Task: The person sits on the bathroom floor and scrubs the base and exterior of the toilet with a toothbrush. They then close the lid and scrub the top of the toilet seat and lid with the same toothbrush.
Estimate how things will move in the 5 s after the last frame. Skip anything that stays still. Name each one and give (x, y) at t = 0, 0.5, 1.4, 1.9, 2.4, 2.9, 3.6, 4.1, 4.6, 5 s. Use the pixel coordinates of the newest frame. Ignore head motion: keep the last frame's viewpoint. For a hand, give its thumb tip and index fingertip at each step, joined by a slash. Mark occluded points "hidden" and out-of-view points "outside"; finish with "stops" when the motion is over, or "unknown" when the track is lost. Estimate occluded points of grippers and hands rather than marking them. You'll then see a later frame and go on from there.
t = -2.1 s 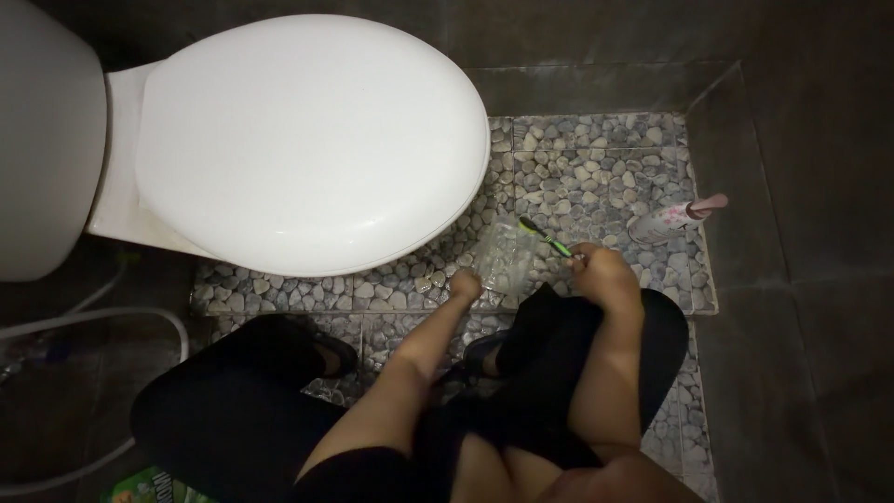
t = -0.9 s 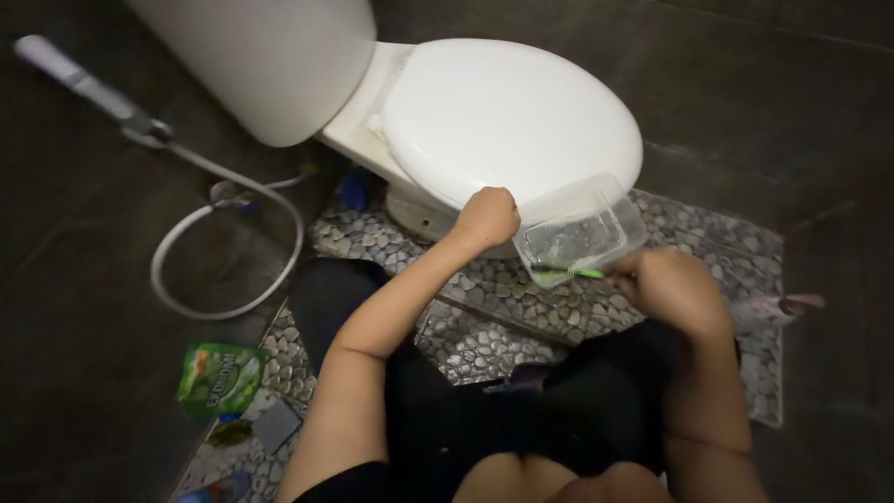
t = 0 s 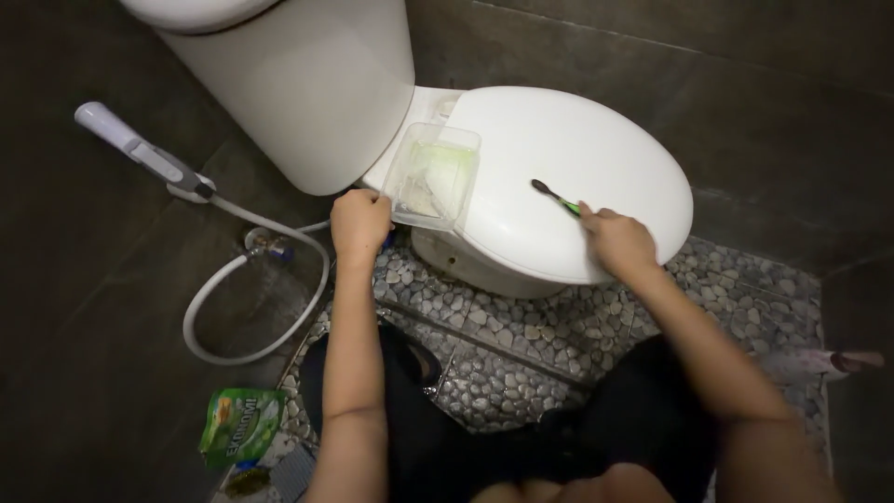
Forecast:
green and black toothbrush: (568, 207) (571, 181) (625, 205) (627, 208) (624, 207) (626, 207) (627, 208) (603, 217) (564, 166) (595, 207)
clear plastic container: (434, 176) (418, 168) (511, 118) (542, 105) (554, 99) (558, 98) (555, 96) (549, 101) (504, 99) (473, 120)
left hand: (383, 199)/(387, 210) (371, 193)/(370, 198) (460, 136)/(459, 144) (491, 123)/(490, 131) (501, 117)/(500, 122) (501, 114)/(500, 114) (498, 110)/(496, 109) (495, 117)/(495, 126) (454, 118)/(450, 127) (423, 142)/(421, 151)
right hand: (586, 216)/(579, 206) (581, 197)/(583, 209) (633, 224)/(636, 211) (633, 224)/(635, 211) (633, 225)/(633, 212) (634, 225)/(634, 211) (635, 226)/(635, 213) (623, 234)/(616, 221) (575, 175)/(572, 184) (606, 220)/(600, 219)

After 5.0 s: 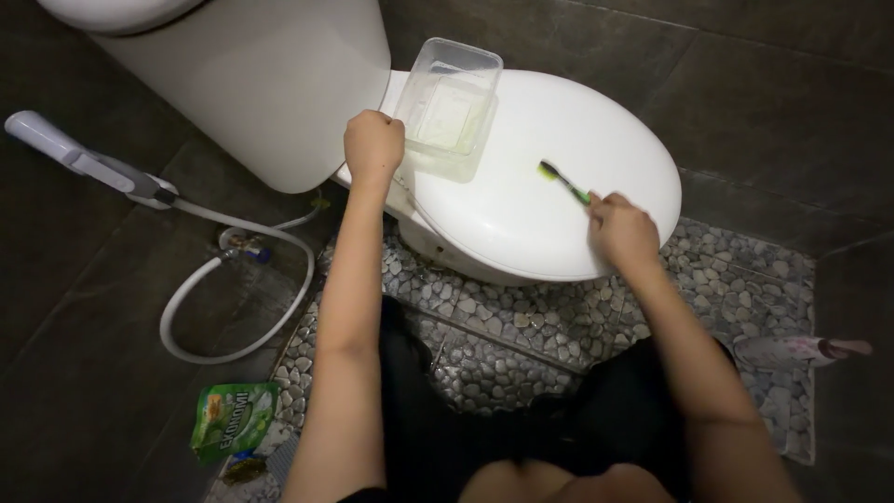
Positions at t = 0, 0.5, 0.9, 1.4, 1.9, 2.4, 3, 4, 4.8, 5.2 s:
green and black toothbrush: (578, 193) (522, 217) (529, 183) (553, 197) (573, 210) (558, 214) (557, 210) (558, 211) (504, 154) (513, 161)
clear plastic container: (448, 101) (437, 123) (437, 130) (436, 131) (473, 83) (513, 57) (516, 51) (514, 49) (435, 59) (410, 134)
left hand: (395, 125)/(393, 134) (377, 143)/(380, 152) (378, 146)/(381, 157) (381, 146)/(387, 159) (421, 103)/(420, 110) (455, 78)/(458, 85) (456, 68)/(456, 67) (453, 69)/(455, 67) (384, 89)/(386, 104) (350, 157)/(359, 171)
right hand: (590, 207)/(583, 206) (545, 235)/(542, 217) (552, 207)/(550, 192) (572, 214)/(575, 212) (580, 223)/(580, 222) (566, 233)/(569, 221) (565, 231)/(569, 221) (567, 233)/(571, 220) (524, 167)/(525, 171) (536, 181)/(534, 179)

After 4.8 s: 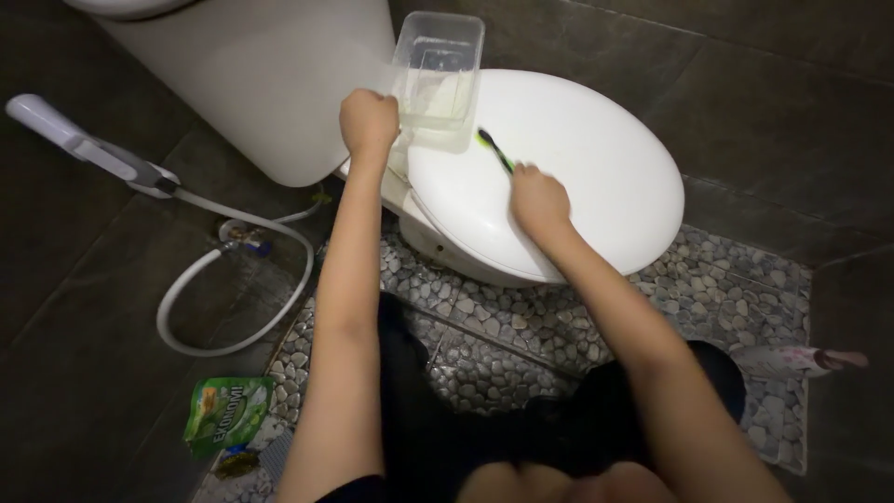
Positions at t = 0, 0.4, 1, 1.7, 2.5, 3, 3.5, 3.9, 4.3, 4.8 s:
green and black toothbrush: (506, 163) (514, 170) (560, 242) (722, 293) (689, 299) (599, 307) (616, 303) (610, 316) (570, 306) (567, 308)
clear plastic container: (437, 73) (413, 145) (460, 317) (592, 389) (570, 344) (561, 341) stops
left hand: (388, 102)/(389, 116) (354, 167)/(363, 181) (384, 297)/(387, 302) (517, 375)/(516, 380) (530, 338)/(525, 338) (537, 341)/(522, 341) (478, 302)/(454, 305) (442, 288)/(421, 293) (441, 287)/(421, 283) (438, 278)/(416, 273)
right hand: (526, 176)/(526, 180) (538, 190)/(536, 188) (583, 259)/(581, 249) (722, 314)/(717, 301) (690, 319)/(696, 304) (617, 344)/(614, 307) (602, 339)/(611, 304) (598, 338)/(603, 317) (575, 326)/(577, 326) (567, 331)/(570, 326)

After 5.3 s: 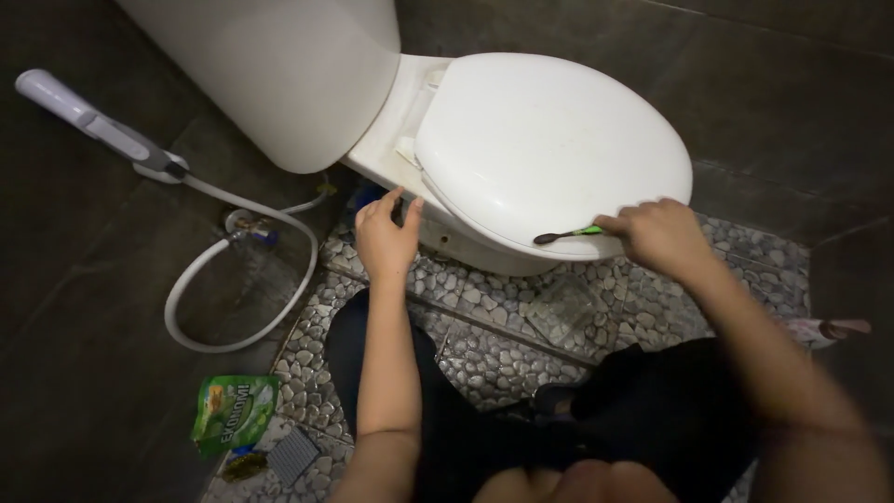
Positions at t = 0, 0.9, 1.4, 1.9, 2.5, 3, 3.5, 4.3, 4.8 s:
green and black toothbrush: (590, 231) (538, 191) (488, 170) (476, 143) (468, 114) (465, 109) (444, 106) (448, 53) (438, 84)
left hand: (419, 201)/(399, 191) (408, 171)/(398, 163) (402, 162)/(394, 153) (403, 176)/(396, 165) (405, 179)/(397, 168) (408, 178)/(400, 168) (379, 152)/(372, 132) (366, 137)/(373, 128) (370, 143)/(372, 139)
right hand: (619, 233)/(593, 227) (567, 191)/(549, 188) (513, 173)/(498, 167) (502, 149)/(488, 141) (493, 129)/(479, 113) (492, 105)/(491, 106) (472, 83)/(478, 89) (476, 45)/(481, 53) (456, 70)/(468, 74)

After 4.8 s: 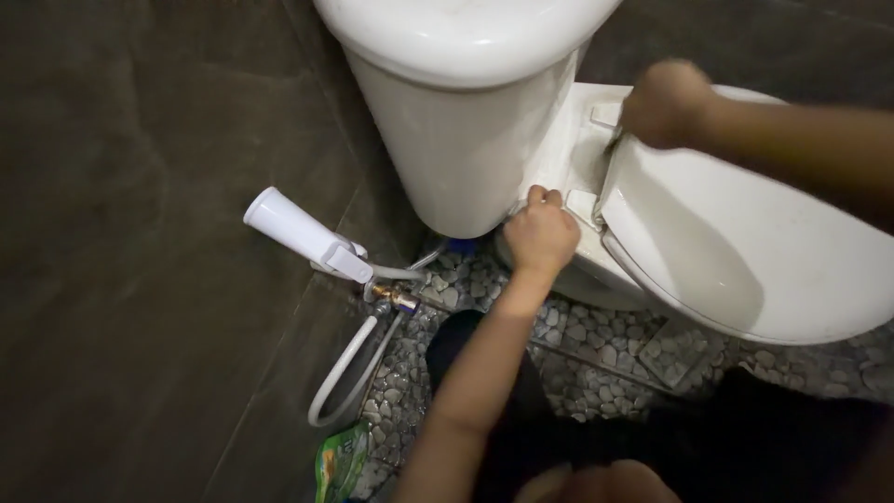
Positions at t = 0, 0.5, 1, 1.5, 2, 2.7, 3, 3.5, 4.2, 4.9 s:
green and black toothbrush: (617, 134) (675, 198) (685, 238) (789, 307) (711, 302) (672, 294) (775, 331) (649, 263) (672, 239) (634, 230)
left hand: (559, 210)/(554, 203) (615, 206)/(619, 181) (884, 328)/outside (695, 244)/(691, 223) (627, 215)/(623, 202) (623, 213)/(618, 199) (620, 215)/(616, 202) (639, 225)/(628, 213) (671, 267)/(658, 261) (636, 251)/(618, 251)
right hand: (648, 121)/(660, 125) (685, 211)/(675, 186) (704, 259)/(707, 230) (778, 342)/(788, 308) (725, 350)/(738, 308) (679, 346)/(693, 300) (759, 375)/(786, 333) (655, 313)/(669, 268) (741, 358)/(762, 313) (811, 368)/(808, 331)

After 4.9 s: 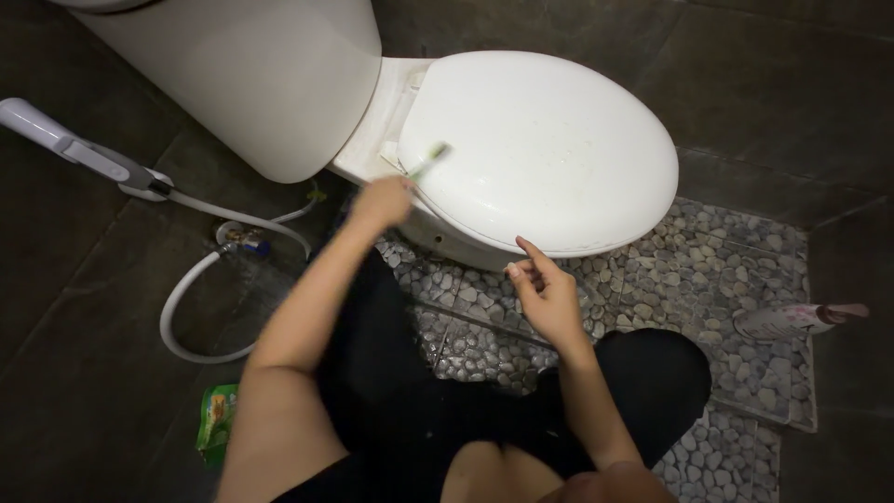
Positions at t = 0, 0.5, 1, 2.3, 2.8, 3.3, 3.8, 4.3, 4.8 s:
green and black toothbrush: (416, 173) (397, 155) (413, 164) (428, 156) (409, 127) (422, 138) (444, 164) (470, 141) (433, 116)
left hand: (415, 191)/(412, 195) (399, 179)/(393, 183) (403, 171)/(398, 176) (415, 157)/(404, 165) (412, 136)/(393, 154) (414, 144)/(401, 157) (440, 169)/(422, 181) (450, 154)/(445, 158) (426, 127)/(415, 134)
right hand: (512, 269)/(518, 239) (507, 269)/(511, 242) (506, 265)/(510, 239) (500, 269)/(503, 246) (498, 271)/(501, 248) (496, 272)/(499, 249) (493, 272)/(495, 249) stops

